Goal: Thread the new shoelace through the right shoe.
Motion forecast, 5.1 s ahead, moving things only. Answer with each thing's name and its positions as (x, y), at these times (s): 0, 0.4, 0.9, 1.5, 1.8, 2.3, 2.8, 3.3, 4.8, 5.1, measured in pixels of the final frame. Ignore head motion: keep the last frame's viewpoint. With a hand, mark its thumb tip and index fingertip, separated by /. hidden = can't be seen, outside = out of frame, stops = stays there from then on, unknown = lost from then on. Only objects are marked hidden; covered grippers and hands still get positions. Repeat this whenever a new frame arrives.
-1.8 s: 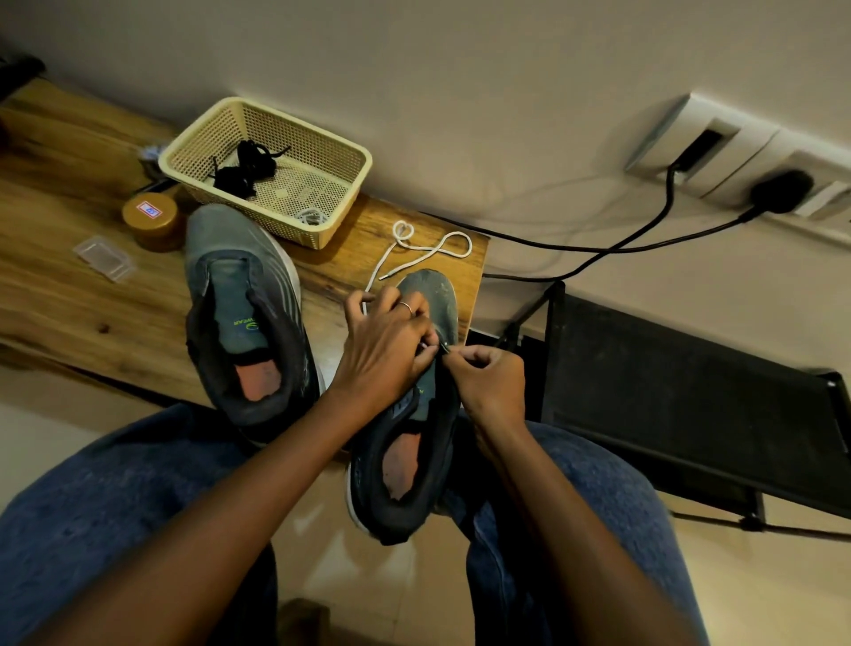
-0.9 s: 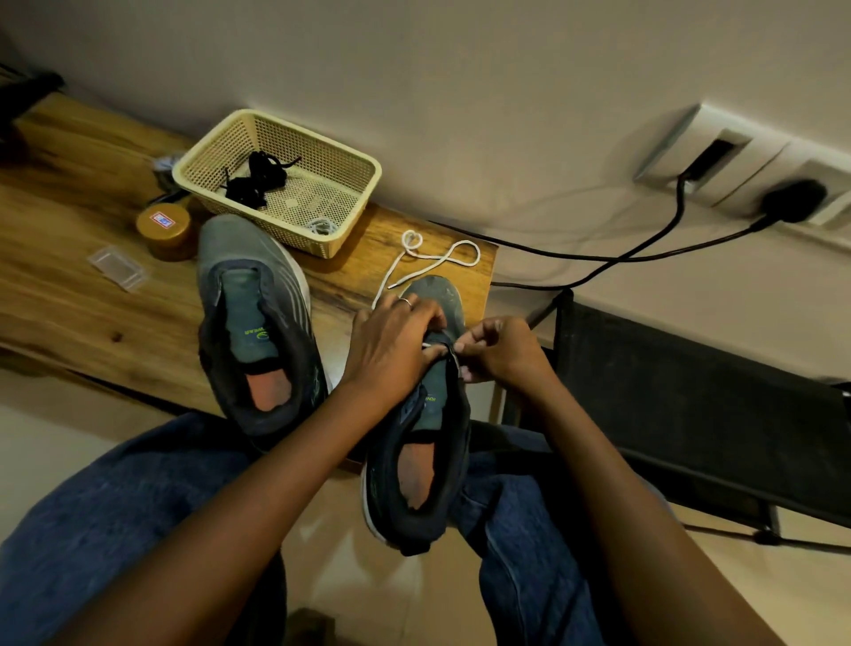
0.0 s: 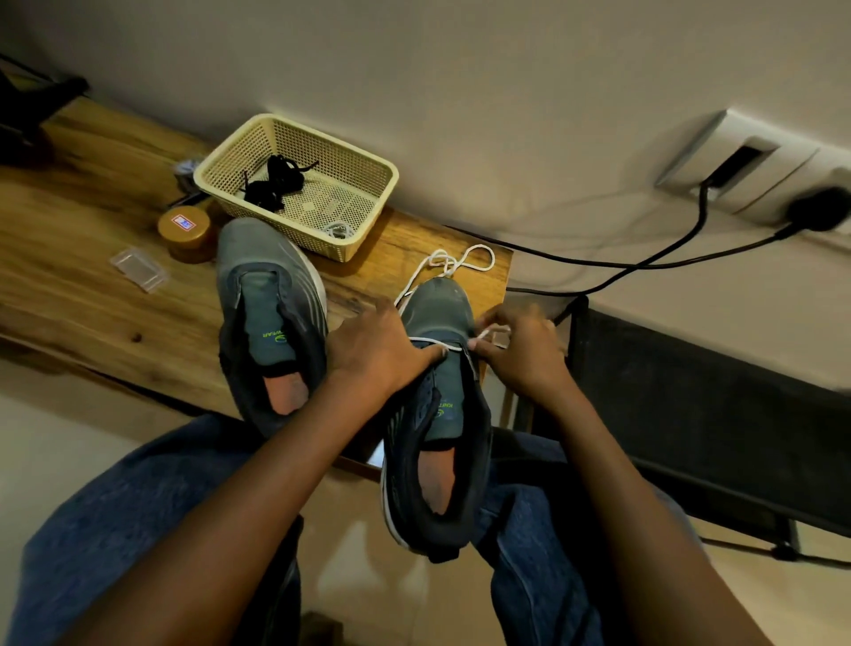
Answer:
white shoelace: (433, 269) (434, 281) (436, 280) (435, 287) (429, 284) (430, 283) (433, 270) (436, 272) (479, 283) (484, 300)
left hand: (449, 343)/(390, 315) (445, 341)/(393, 310) (445, 344)/(393, 309) (445, 343)/(391, 306) (446, 340)/(393, 308) (448, 343)/(392, 306) (432, 322)/(439, 299) (461, 285)/(459, 284) (441, 274)/(441, 281) (417, 270)/(417, 278)
right hand: (470, 336)/(475, 335) (480, 333)/(485, 327) (480, 333)/(480, 347) (502, 326)/(503, 325) (442, 332)/(456, 325) (446, 336)/(454, 334) (439, 340)/(445, 335) (444, 313)/(440, 296) (502, 279)/(494, 280) (530, 308)/(526, 304)

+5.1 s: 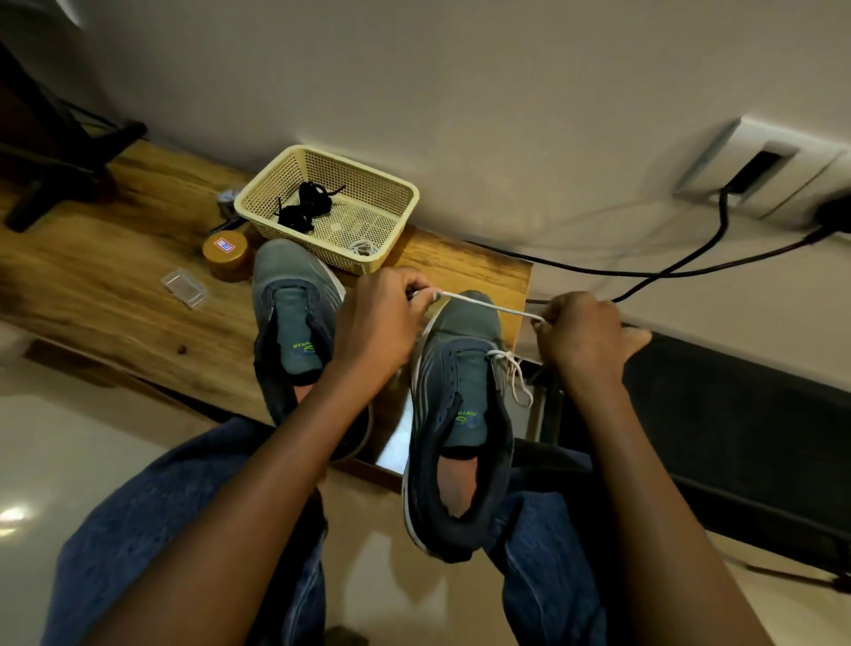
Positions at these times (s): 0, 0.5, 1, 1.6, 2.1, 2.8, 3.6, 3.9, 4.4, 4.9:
white shoelace: (500, 310) (499, 341) (474, 324) (472, 348) (460, 360) (503, 331) (507, 335) (510, 338) (455, 356) (452, 344)
left hand: (434, 283)/(435, 290) (444, 294)/(450, 291) (465, 302)/(454, 323) (480, 378)/(433, 357) (460, 370)/(436, 366) (448, 352)/(442, 356) (435, 354)/(447, 352) (440, 353)/(450, 349) (440, 350)/(449, 350) (442, 330)/(444, 337)
right hand: (547, 318)/(544, 314) (489, 297)/(488, 300) (455, 318)/(450, 310) (469, 354)/(472, 350) (468, 359)/(466, 364) (460, 361)/(454, 368) (466, 360)/(457, 373) (469, 361)/(458, 364) (467, 361)/(477, 355) (461, 357)/(462, 347)

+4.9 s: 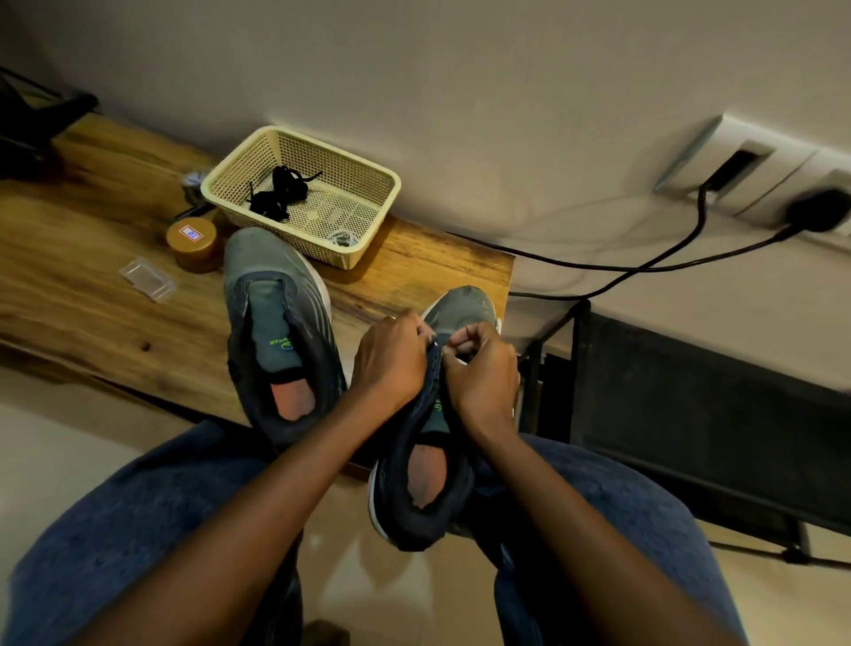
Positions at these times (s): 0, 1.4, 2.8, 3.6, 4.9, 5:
grey sneaker: (432, 416) (438, 412) (435, 409) (433, 408) (468, 456) (468, 456)
white shoelace: (436, 340) (448, 342) (436, 330) (439, 324) (569, 212) (591, 198)
left hand: (427, 325)/(428, 332) (405, 300)/(408, 310) (418, 294)/(421, 300) (446, 344)/(435, 318) (551, 11)/(563, 36) outside/(597, 2)
right hand: (446, 352)/(447, 343) (464, 365)/(497, 347) (463, 361)/(501, 342) (497, 348)/(500, 346) (727, 85)/(721, 91) (740, 71)/(733, 78)

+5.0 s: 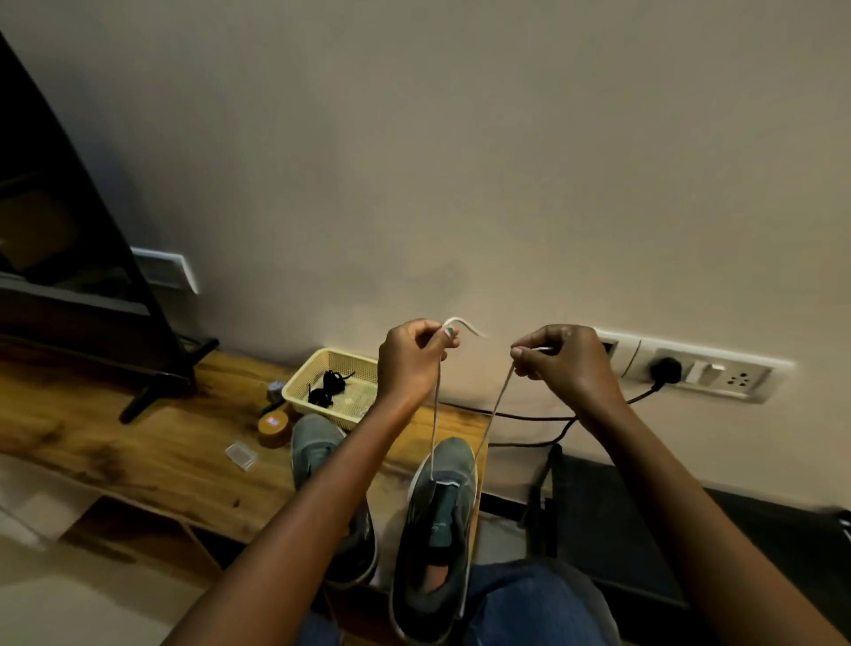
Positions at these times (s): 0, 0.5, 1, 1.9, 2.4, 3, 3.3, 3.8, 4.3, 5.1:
grey sneaker: (437, 535) (437, 535) (437, 533) (442, 523) (448, 520) stops
white shoelace: (472, 397) (484, 404) (466, 409) (477, 387) (477, 376) (466, 380) (465, 380) (462, 372) stops
left hand: (450, 327)/(457, 332) (502, 364)/(497, 357) (478, 350)/(478, 349) (477, 319)/(478, 318) (479, 303)/(477, 304) (480, 293)/(480, 291) (481, 286)/(481, 284) (467, 281)/(470, 279) (461, 273)/(460, 268) (459, 283)/(472, 278)
right hand: (515, 348)/(513, 350) (493, 337)/(493, 335) (456, 492)/(456, 491) (492, 459)/(489, 466) (487, 475)/(496, 456) (473, 482)/(469, 482) (481, 483)/(478, 478) (485, 439)/(495, 421) (476, 294)/(472, 293) (466, 292)/(466, 296)

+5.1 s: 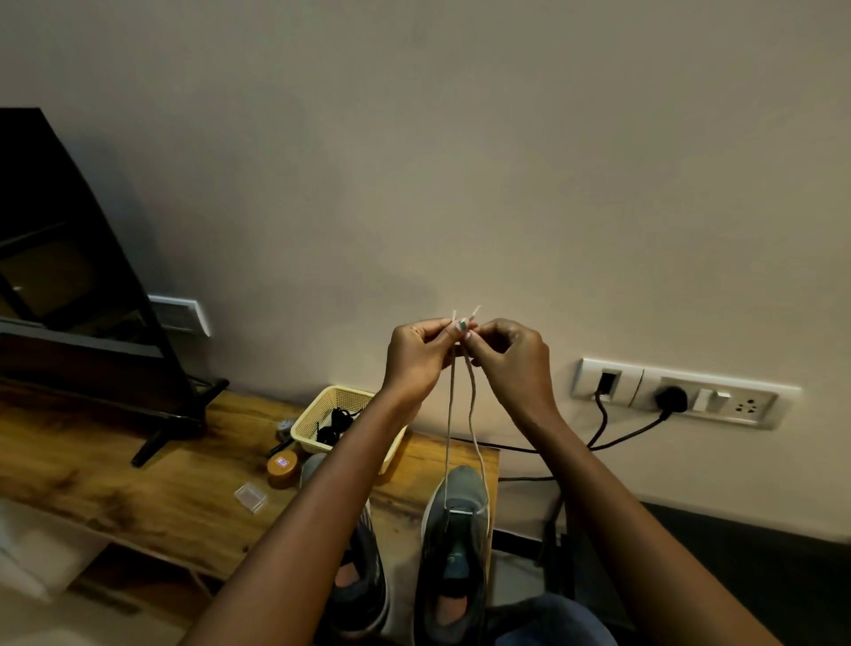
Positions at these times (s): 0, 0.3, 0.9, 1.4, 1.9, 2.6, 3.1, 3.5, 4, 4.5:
white shoelace: (463, 406) (451, 411) (447, 424) (436, 437) (460, 405) (469, 396) (474, 416) (466, 429) (463, 510) (377, 509)
left hand: (460, 323)/(471, 318) (459, 327)/(469, 321) (466, 340)/(430, 291) (474, 348)/(421, 295) (436, 559)/(439, 505) (461, 540)/(438, 495) (469, 320)/(469, 305) (422, 321)/(426, 314) (408, 478)/(397, 461) (442, 525)/(441, 524)
right hand: (467, 331)/(466, 335) (469, 318)/(469, 319) (464, 328)/(466, 331) (458, 334)/(462, 337) (467, 305)/(470, 307) (468, 290)/(470, 291) (464, 305)/(465, 305) (494, 308)/(490, 311) (476, 460)/(470, 465) (458, 513)/(461, 514)

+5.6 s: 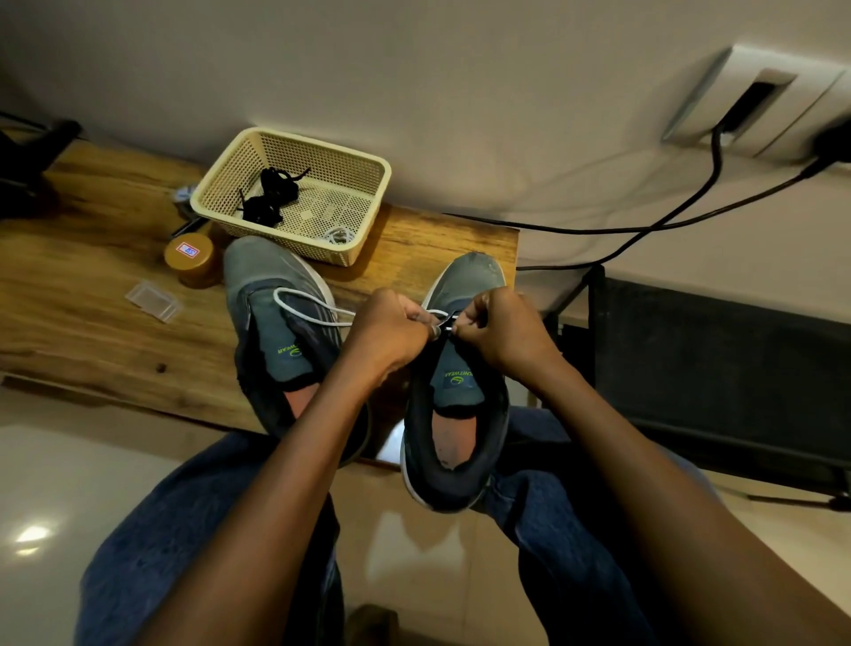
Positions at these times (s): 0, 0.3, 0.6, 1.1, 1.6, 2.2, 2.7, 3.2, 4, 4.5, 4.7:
left hand: (434, 329)/(441, 323) (436, 328)/(445, 325) (424, 318)/(441, 329) (433, 326)/(444, 325) (458, 326)/(450, 325) (427, 335)/(440, 331) (431, 333)/(443, 331) (431, 338)/(446, 327) (436, 335)/(447, 324) (429, 336)/(443, 332) (428, 335)/(442, 331)
right hand: (461, 320)/(469, 332) (460, 320)/(467, 334) (460, 327)/(463, 340) (451, 324)/(453, 336) (464, 326)/(458, 339) (459, 326)/(462, 339) (458, 331)/(458, 339) (467, 318)/(466, 332) (452, 329)/(451, 341) (460, 325)/(468, 339) (457, 327)/(462, 342)

